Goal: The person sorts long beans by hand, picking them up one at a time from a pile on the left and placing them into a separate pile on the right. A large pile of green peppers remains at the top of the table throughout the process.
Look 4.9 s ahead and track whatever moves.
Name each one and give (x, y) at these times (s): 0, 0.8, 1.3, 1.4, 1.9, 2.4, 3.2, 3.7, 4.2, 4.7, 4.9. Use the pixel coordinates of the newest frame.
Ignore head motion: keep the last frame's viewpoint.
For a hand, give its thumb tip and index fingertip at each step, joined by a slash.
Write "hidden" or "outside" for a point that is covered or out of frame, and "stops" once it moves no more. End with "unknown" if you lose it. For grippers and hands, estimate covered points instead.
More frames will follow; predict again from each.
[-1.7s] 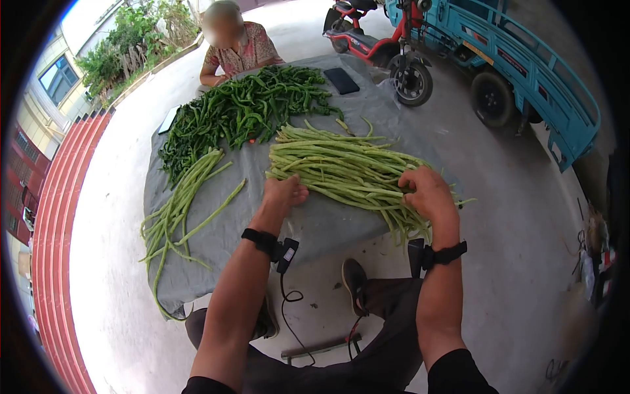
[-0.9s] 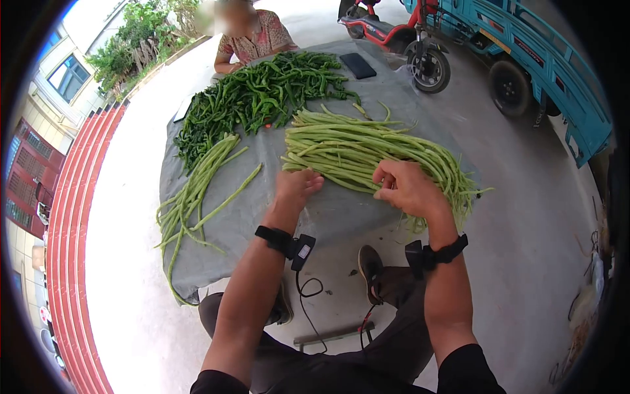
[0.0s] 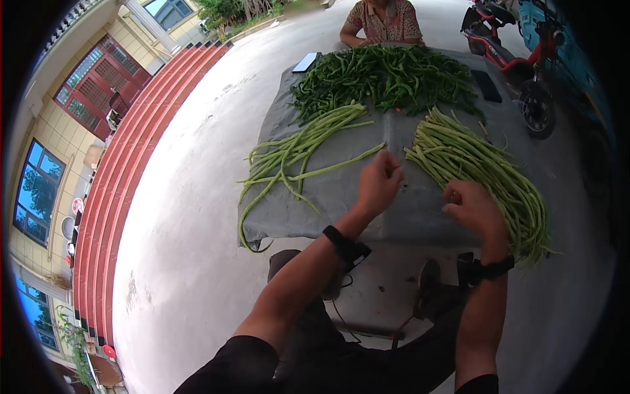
long green bean: (286, 153) (286, 153) (286, 153) (286, 153) (302, 143) (396, 186) (427, 203) (425, 192) (420, 186) stops
long green bean: (271, 184) (271, 184) (271, 184) (271, 184) (271, 184) (271, 184) (271, 184) (271, 184) (271, 184) (290, 170) (292, 171)
left hand: (399, 171)/(394, 166) (344, 161)/(344, 149) (284, 167)/(274, 160) (285, 168)/(276, 161) (305, 153)/(297, 151) (375, 220)/(372, 203) (388, 276)/(395, 251) (367, 198)/(361, 192) (307, 156)/(302, 147) (311, 146)/(308, 142) (305, 139)/(303, 139)
right hand: (448, 210)/(451, 197) (395, 190)/(397, 183) (386, 188)/(388, 181) (387, 188)/(390, 181) (374, 184)/(375, 180) (398, 144)/(390, 138) (449, 118)/(436, 115) (436, 124)/(425, 123) (431, 126)/(420, 126) (429, 127)/(419, 129) (427, 128)/(417, 131)

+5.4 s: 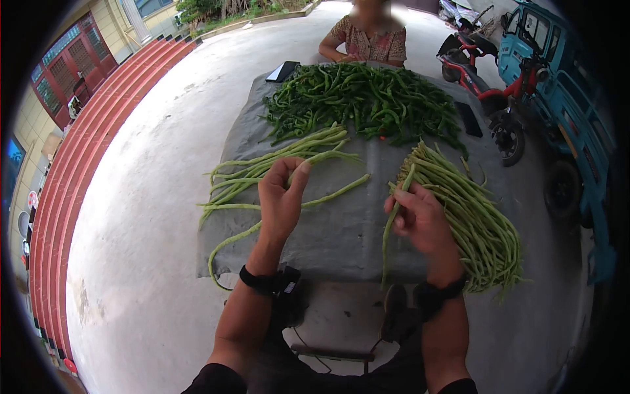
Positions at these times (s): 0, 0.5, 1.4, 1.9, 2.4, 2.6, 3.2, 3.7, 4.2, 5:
long green bean: (388, 229) (388, 226) (392, 235) (391, 238) (382, 236) (378, 236) (379, 236) (374, 235) stops
long green bean: (281, 192) (349, 224) (360, 243) (371, 243) (375, 231) (373, 231) (374, 233) (371, 234) (372, 229) (373, 234)
long green bean: (301, 205) (301, 205) (301, 205) (286, 210) (302, 227) (305, 230) (311, 234) (317, 239) (323, 243) (313, 240)
left hand: (305, 166)/(306, 168) (355, 228)/(352, 219) (339, 212)/(341, 199) (334, 202)/(331, 195) (360, 205)/(358, 200) (365, 210)/(363, 204) (371, 214)/(370, 209) (377, 215)/(384, 222) (377, 217)/(379, 221) (383, 220)/(392, 219)
right hand: (400, 191)/(398, 193) (413, 181)/(398, 173) (420, 177)/(409, 183) (409, 186)/(401, 192) (393, 192)/(390, 194) (389, 192)/(384, 190) (386, 195)/(379, 192) (384, 198)/(377, 194) (384, 201)/(375, 193) (401, 191)/(390, 182)

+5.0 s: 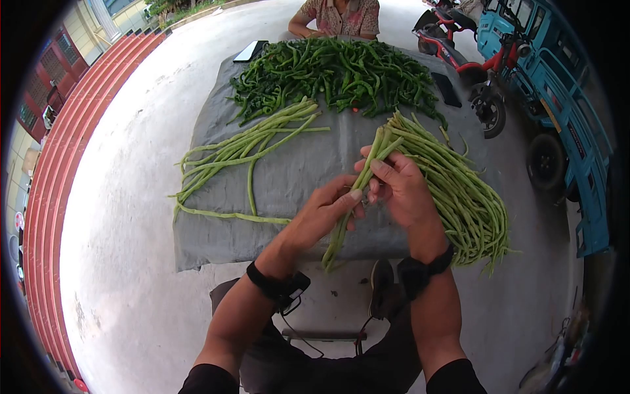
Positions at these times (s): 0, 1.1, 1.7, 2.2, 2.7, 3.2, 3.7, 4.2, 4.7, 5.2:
long green bean: (350, 209) hidden (345, 189) (270, 207) (349, 203) (474, 170) (473, 166) (473, 170) (466, 167) hidden
long green bean: (346, 209) (361, 199) (343, 184) (272, 206) (350, 201) (475, 167) (474, 164) (474, 168) (467, 165) hidden
long green bean: (285, 221) (243, 234) (264, 232) (272, 216) (347, 206) (486, 175) (482, 171) (482, 175) (477, 173) hidden
left hand: (359, 193)/(369, 192) (372, 204)/(376, 193) (325, 160)/(348, 167) (188, 132)/(224, 114) (216, 136)/(233, 125) (395, 110)/(405, 114) (415, 112)/(411, 118) (421, 117)/(409, 120) (394, 99)/(373, 90) (349, 149)/(345, 143)
right hand: (376, 161)/(365, 153) (379, 185)/(371, 174) (348, 220)/(334, 178) (309, 268)/(299, 256) (419, 247)/(407, 232) (525, 215)/(525, 211) (518, 210)/(521, 201) (510, 207)/(513, 201) (510, 213)/(511, 201) (520, 197)/(524, 183)

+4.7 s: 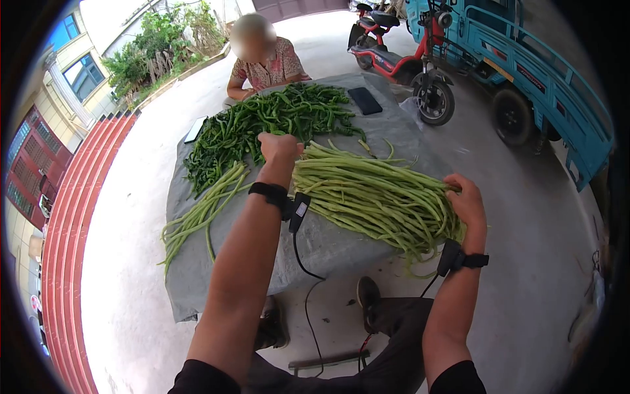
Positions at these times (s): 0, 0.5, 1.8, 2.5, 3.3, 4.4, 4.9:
long green bean: hidden (207, 221) (207, 221) (201, 228) (229, 254) (292, 202) (285, 192)
left hand: (290, 140)/(274, 138) (258, 197)/(255, 193) (196, 212)/(191, 204) (191, 210)/(187, 206) (269, 233)/(260, 225) (245, 226)/(244, 217) (219, 215)/(214, 208)
right hand: (450, 193)/(448, 180) (448, 173)/(447, 157) (315, 187)/(312, 182) (315, 189)/(310, 185) (278, 181)/(272, 179) (439, 134)/(421, 125) (446, 136)/(428, 127)

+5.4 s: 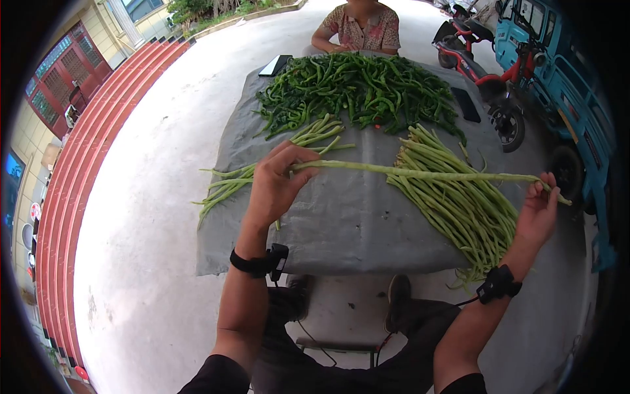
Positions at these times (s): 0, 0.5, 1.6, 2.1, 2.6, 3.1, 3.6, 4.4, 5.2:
long green bean: (404, 172) (397, 178) (407, 226) (396, 209) (367, 182) (425, 178) (498, 187) (499, 199) hidden
left hand: (314, 173)/(313, 160) (291, 168)/(292, 157) (378, 189)/(381, 169) (309, 142)/(316, 128) (168, 145)/(178, 136) (225, 142)/(233, 137) (372, 123)/(373, 123) (415, 135)/(407, 133) (388, 146)/(384, 140)
right hand: (557, 188)/(549, 173) (564, 188)/(563, 173) (405, 193)/(417, 181) (383, 220)/(388, 208) (411, 207)/(418, 195) (513, 207)/(517, 199) (558, 225)/(562, 221) (545, 253)/(545, 246) (535, 216)/(537, 209)

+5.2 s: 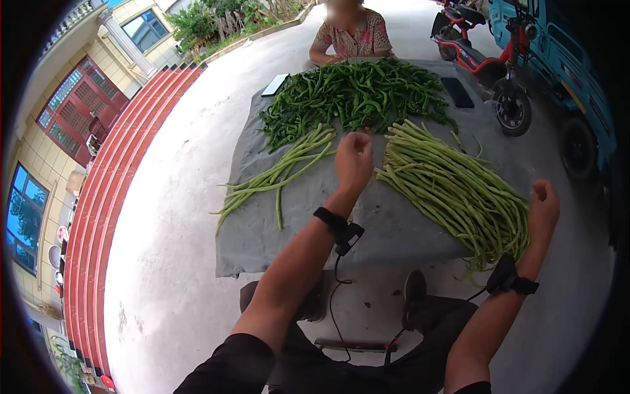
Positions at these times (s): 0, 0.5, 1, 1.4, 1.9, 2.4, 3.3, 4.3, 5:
long green bean: (290, 177) (275, 185) (255, 186) (270, 208) (288, 228) (290, 232) (336, 193) (351, 210) (353, 209)
left hand: (369, 144)/(366, 140) (306, 184)/(302, 169) (286, 166)/(285, 164) (325, 197)/(320, 189) (351, 209)/(347, 200) (352, 214)/(345, 208) (344, 203)/(339, 200) (296, 182)/(289, 164) (294, 184)/(288, 171)
right hand: (535, 192)/(537, 185) (504, 166)/(505, 161) (382, 176)/(381, 172) (340, 175)/(340, 172) (370, 161)/(370, 163) (387, 154)/(382, 150) (450, 136)/(445, 123) (429, 141)/(426, 134) (429, 143)/(425, 134)

